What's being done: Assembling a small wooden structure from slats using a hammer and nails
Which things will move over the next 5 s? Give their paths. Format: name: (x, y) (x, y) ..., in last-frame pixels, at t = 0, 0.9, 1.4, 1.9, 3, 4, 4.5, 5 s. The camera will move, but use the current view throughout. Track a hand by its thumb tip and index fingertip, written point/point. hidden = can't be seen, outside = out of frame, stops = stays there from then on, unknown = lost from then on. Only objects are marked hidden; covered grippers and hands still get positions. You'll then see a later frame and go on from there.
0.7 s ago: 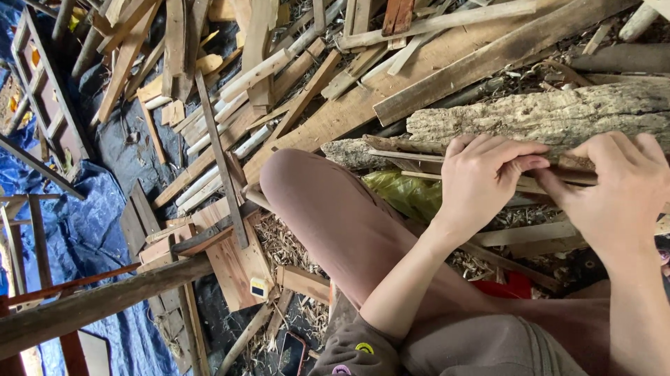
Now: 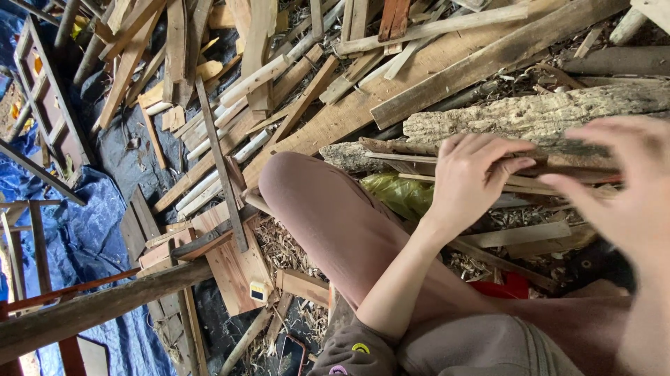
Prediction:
wooden panel of nailed slats: (536, 175) (509, 158) (531, 113) (565, 42) (544, 61) (543, 94) (527, 105) (521, 80)
left hand: (531, 164)/(530, 145) (373, 136)/(374, 123) (312, 149)/(295, 136) (402, 134)/(403, 121) (388, 152)/(422, 107) (439, 168)/(443, 125) (453, 171)/(447, 146) (447, 181)/(433, 183)
right hand: (552, 170)/(587, 128) (565, 184)/(597, 176) unknown

